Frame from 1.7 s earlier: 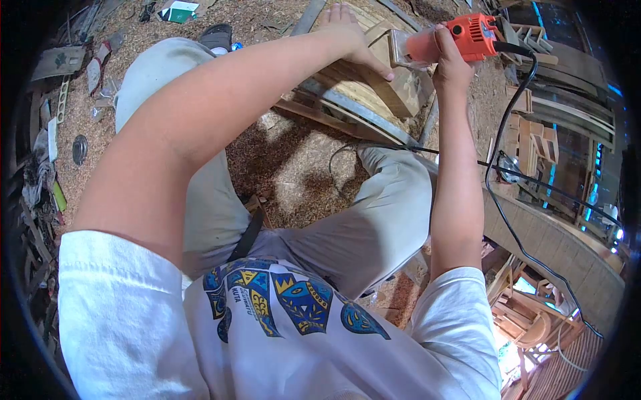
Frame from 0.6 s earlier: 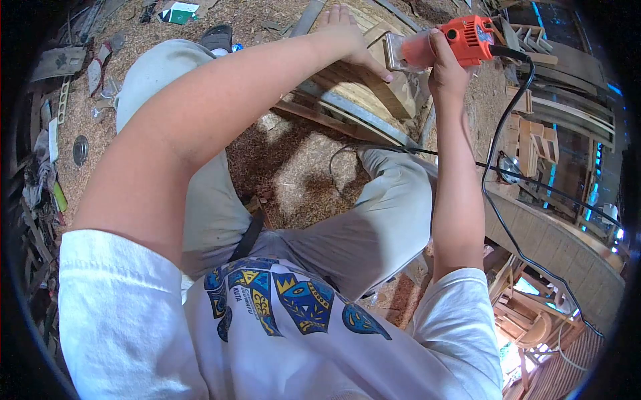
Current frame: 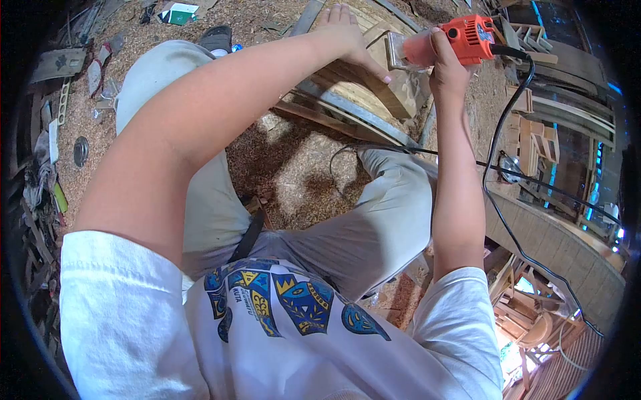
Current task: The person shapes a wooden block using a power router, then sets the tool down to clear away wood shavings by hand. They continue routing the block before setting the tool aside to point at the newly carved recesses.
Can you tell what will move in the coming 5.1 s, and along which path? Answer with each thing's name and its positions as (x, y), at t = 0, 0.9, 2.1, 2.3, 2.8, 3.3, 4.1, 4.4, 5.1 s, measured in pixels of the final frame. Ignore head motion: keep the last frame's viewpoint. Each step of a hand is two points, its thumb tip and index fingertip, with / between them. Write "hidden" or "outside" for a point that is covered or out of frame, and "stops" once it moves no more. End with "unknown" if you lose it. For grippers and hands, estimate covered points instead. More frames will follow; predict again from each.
orange corded power router: (446, 44) (470, 49) (429, 28) (428, 26) (434, 29) (435, 37) (434, 50) (486, 65) (499, 84)
right hand: (435, 32)/(445, 31) (471, 35)/(471, 30) (418, 12)/(437, 11) (419, 11)/(438, 12) (425, 13)/(443, 14) (426, 22)/(441, 23) (423, 37)/(439, 31) (490, 49)/(499, 48) (502, 69)/(511, 73)

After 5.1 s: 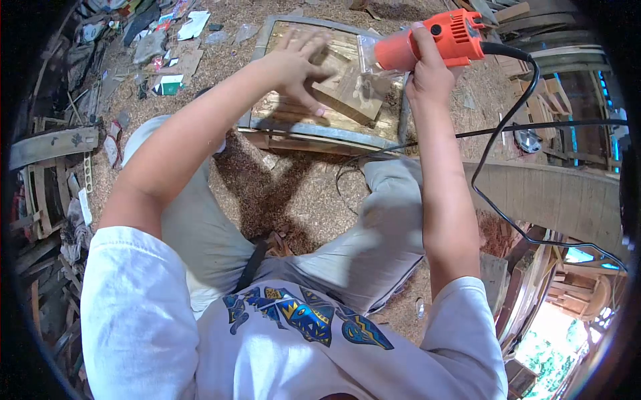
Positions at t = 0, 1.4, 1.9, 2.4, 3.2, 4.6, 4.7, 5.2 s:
orange corded power router: (426, 44) (447, 56) (442, 56) (443, 53) (464, 67) (493, 95) (496, 97) (490, 94)
wooden block with carved recess: (346, 86) (346, 86) (346, 86) (340, 85) (329, 32) (344, 61) (344, 51) (341, 62)
left hand: (316, 118)/(328, 67) (304, 105)/(315, 76) (345, 96)/(330, 58) (314, 91)/(328, 35) (307, 53)/(322, 11) (326, 87)/(364, 64) stops
right hand: (417, 28)/(434, 27) (443, 37)/(463, 40) (434, 36)/(461, 40) (437, 34)/(459, 40) (458, 47)/(479, 54) (493, 76)/(510, 82) (497, 80)/(511, 83) (489, 77)/(505, 79)

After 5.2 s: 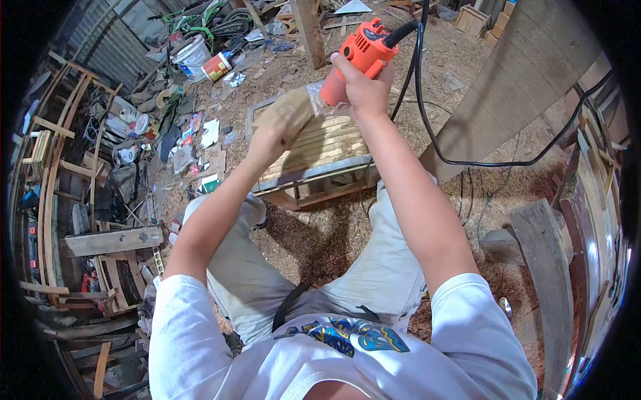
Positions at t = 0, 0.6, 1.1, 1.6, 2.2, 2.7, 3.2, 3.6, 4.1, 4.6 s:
orange corded power router: (355, 64) (350, 68) (334, 67) (319, 70) (309, 76) (307, 78) (292, 84) (289, 87) (279, 108) (274, 117)
wooden block with carved recess: (285, 117) (294, 136) stops
left hand: (290, 136)/(299, 111) (270, 148)/(259, 140) (277, 139)/(273, 142) (276, 148)/(268, 147) (300, 163)/(292, 149) (298, 162)/(293, 146) (300, 165)/(296, 152) (297, 164)/(281, 146) (290, 168)/(255, 144) (293, 166)/(262, 146)
right hand: (334, 56)/(360, 43) (334, 54)/(358, 45) (316, 57)/(342, 43) (300, 61)/(324, 45) (295, 65)/(310, 54) (294, 68)/(306, 58) (278, 77)/(292, 65) (274, 83)/(287, 69) (263, 105)/(277, 88) (260, 116)/(270, 100)

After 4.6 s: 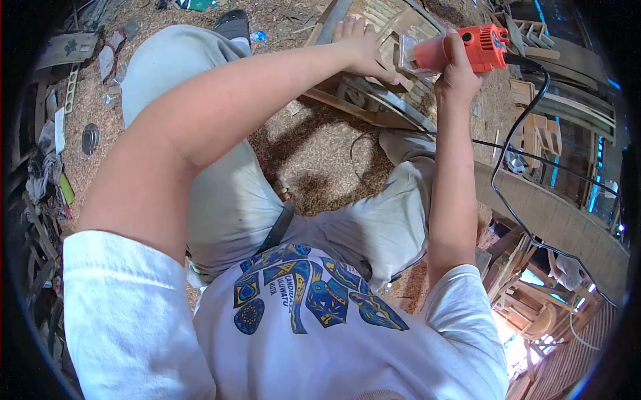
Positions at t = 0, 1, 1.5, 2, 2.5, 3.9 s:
left hand: (394, 84)/(363, 23) (387, 47)/(379, 21) (386, 47)/(382, 22) (383, 47)/(402, 23) (385, 47)/(402, 25) (393, 81)/(407, 28)
right hand: (451, 34)/(470, 36) (442, 26)/(470, 29) (447, 28)/(473, 31) (448, 33)/(472, 36) (447, 36)/(473, 38) (467, 37)/(481, 38)

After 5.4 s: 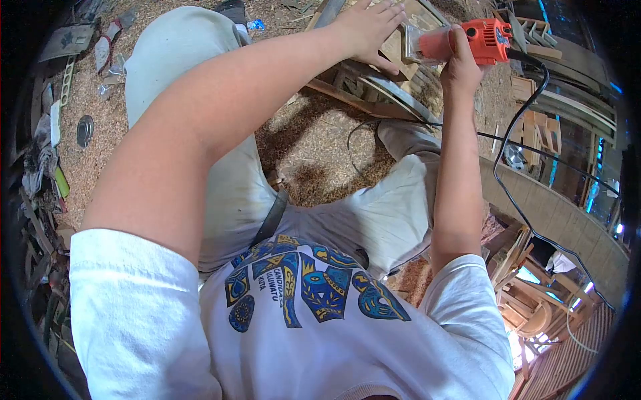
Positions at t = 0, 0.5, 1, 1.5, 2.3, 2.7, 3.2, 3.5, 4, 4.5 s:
orange corded power router: (460, 43) (458, 44) (458, 50) (488, 48) (459, 44) (458, 47) (458, 47) (459, 48) (497, 49) (468, 46)
right hand: (453, 28)/(471, 30) (454, 29)/(467, 30) (451, 37)/(467, 33) (492, 33)/(500, 34) (453, 29)/(470, 31) (452, 32)/(467, 33) (452, 33)/(467, 32) (452, 35)/(467, 32) (504, 37)/(505, 35) (468, 30)/(479, 29)

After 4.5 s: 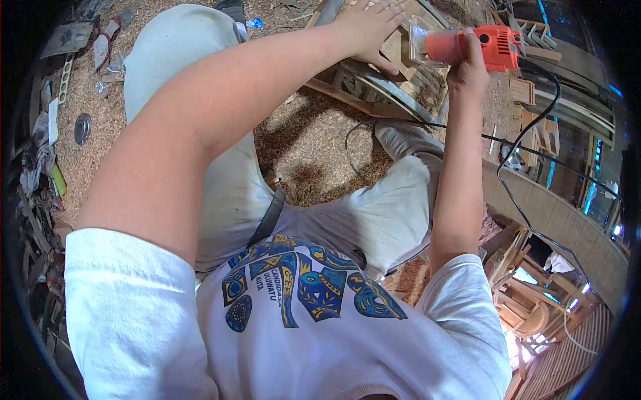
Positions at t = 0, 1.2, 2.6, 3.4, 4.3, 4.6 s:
orange corded power router: (468, 47) (458, 50) (459, 40) (459, 49) (510, 74) (519, 84)
wooden block with carved recess: (401, 40) (401, 40) (401, 40) (401, 40) (411, 48) (420, 45)
right hand: (468, 30)/(478, 30) (451, 36)/(466, 35) (453, 27)/(470, 26) (451, 35)/(464, 36) (519, 62)/(521, 64) (524, 71)/(533, 77)

